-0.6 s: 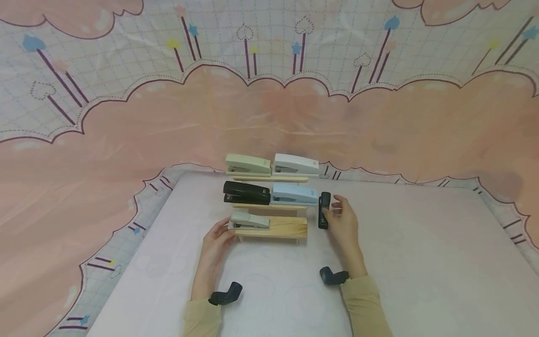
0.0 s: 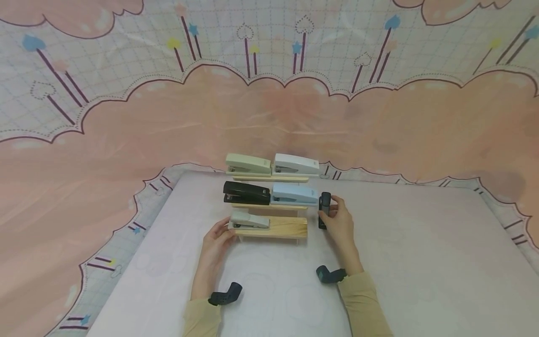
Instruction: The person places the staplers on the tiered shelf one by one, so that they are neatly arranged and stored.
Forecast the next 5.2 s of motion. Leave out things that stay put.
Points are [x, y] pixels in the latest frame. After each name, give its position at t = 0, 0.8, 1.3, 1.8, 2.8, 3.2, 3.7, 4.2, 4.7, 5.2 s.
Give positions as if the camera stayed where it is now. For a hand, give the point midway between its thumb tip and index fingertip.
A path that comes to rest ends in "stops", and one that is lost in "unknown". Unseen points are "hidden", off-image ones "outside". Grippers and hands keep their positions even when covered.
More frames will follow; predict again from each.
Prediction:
small black stapler: [324, 210] [326, 209] [327, 208] [334, 206] [344, 205] [343, 211] [338, 219] [326, 221] [311, 221] [297, 224]
right hand: [321, 203] [323, 205] [326, 206] [334, 205] [345, 203] [344, 207] [337, 216] [326, 219] [310, 218] [295, 219]

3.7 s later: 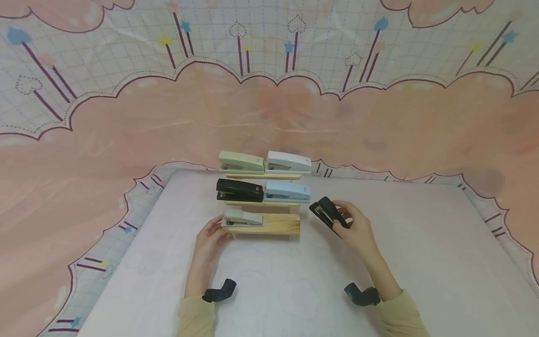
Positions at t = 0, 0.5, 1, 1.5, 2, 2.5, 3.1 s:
small black stapler: [329, 214] [318, 217] [303, 217] [290, 220] [283, 220] stops
right hand: [328, 212] [318, 215] [302, 215] [287, 216] [280, 217] stops

